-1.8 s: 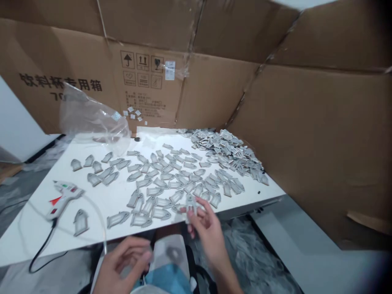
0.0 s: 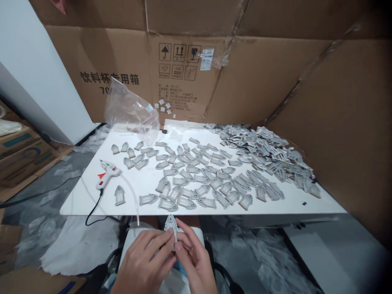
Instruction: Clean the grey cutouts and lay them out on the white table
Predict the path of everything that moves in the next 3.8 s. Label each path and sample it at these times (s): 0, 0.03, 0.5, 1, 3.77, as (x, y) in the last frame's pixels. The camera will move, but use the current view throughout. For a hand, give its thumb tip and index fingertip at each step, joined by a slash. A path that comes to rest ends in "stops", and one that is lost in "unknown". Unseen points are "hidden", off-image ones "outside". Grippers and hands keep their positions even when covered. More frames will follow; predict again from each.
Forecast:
grey arch-shaped cutout: (171, 229) (171, 227) (162, 179) (162, 145) (159, 145)
left hand: (171, 248)/(177, 240) (171, 246)/(177, 240) (157, 178)/(161, 176) (163, 147)/(162, 148) (148, 178)/(145, 172)
right hand: (177, 241)/(174, 219) (177, 239)/(173, 219) (188, 227)/(184, 209) (235, 211)/(230, 206) unknown

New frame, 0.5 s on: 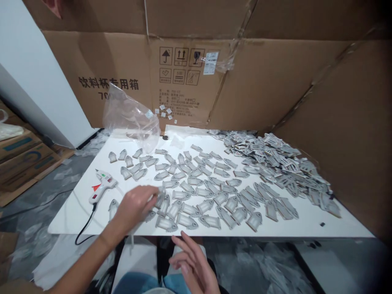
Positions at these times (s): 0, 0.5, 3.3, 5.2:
grey arch-shaped cutout: (159, 196) (162, 153) (158, 153) (158, 153)
left hand: (154, 193)/(159, 192) (162, 155)/(161, 156) (145, 191)/(142, 184) (174, 265)/(170, 250)
right hand: (187, 259)/(183, 233) (242, 238)/(236, 229) unknown

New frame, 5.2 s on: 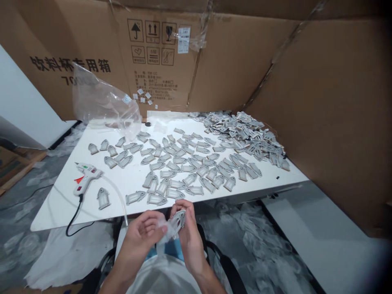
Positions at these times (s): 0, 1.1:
small piece of clear film: (164, 229) (157, 233)
right hand: (190, 208)/(178, 206) (180, 211)/(180, 203)

